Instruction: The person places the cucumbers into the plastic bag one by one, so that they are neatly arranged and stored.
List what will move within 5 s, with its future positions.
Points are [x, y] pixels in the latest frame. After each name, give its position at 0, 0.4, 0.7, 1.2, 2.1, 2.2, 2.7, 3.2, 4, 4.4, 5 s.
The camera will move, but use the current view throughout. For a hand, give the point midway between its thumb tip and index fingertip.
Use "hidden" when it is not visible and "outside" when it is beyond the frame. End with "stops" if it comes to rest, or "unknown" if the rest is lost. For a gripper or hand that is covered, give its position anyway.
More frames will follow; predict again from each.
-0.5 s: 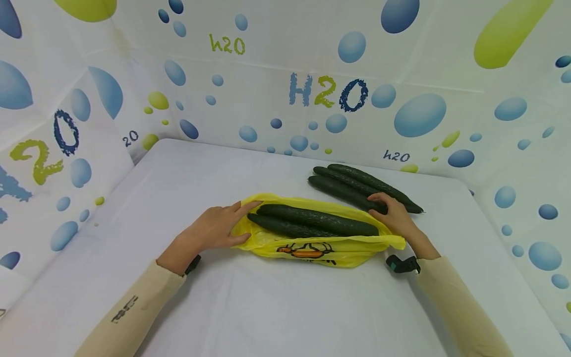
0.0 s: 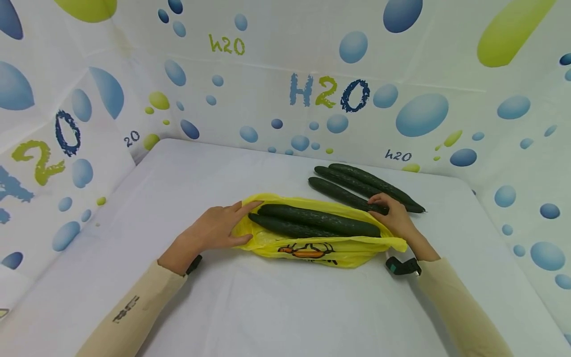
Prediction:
dark green cucumber: [348, 196] [352, 195] [355, 196] [361, 192] [347, 184] [344, 188] [323, 210] [310, 227] [301, 232] [301, 234] [303, 238]
right hand: [362, 208] [365, 204] [369, 204] [376, 202] [372, 200] [369, 202] [350, 218] [329, 230] [319, 235] [320, 241] [323, 247]

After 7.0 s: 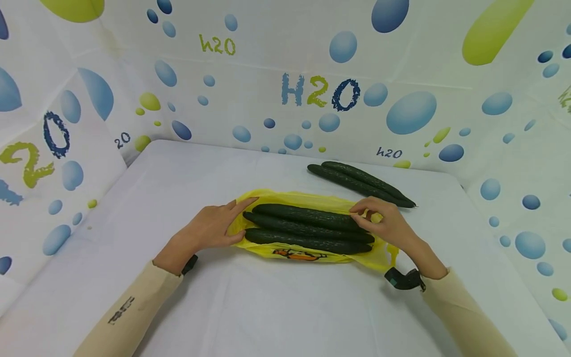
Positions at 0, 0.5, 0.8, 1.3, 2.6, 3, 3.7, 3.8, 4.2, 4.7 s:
dark green cucumber: [352, 183] [352, 183] [352, 183] [350, 183] [349, 186] [353, 184] [360, 179] [360, 178] [352, 181] [331, 205]
right hand: [348, 218] [366, 199] [370, 195] [366, 191] [358, 193] [365, 191] [376, 192] [377, 193] [373, 197] [356, 216]

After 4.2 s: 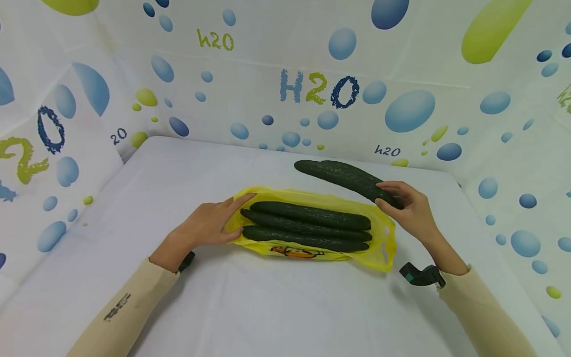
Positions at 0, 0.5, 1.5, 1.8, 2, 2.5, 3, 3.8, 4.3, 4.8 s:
dark green cucumber: [350, 179] [329, 203] [307, 228] [307, 228] stops
right hand: [370, 195] [354, 214] [315, 232] [317, 235] [317, 235] [316, 234] [324, 230] [364, 208] [372, 194] [374, 184]

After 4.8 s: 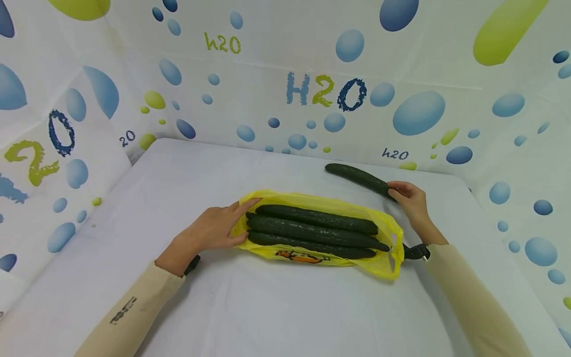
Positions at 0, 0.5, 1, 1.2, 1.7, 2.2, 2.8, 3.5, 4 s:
dark green cucumber: [372, 182] [368, 180] [367, 180] [368, 180] [369, 181] [361, 183] [341, 211] [313, 214] [313, 216]
right hand: [381, 187] [377, 188] [377, 189] [379, 189] [383, 190] [379, 192] [362, 217] [331, 219] [331, 223]

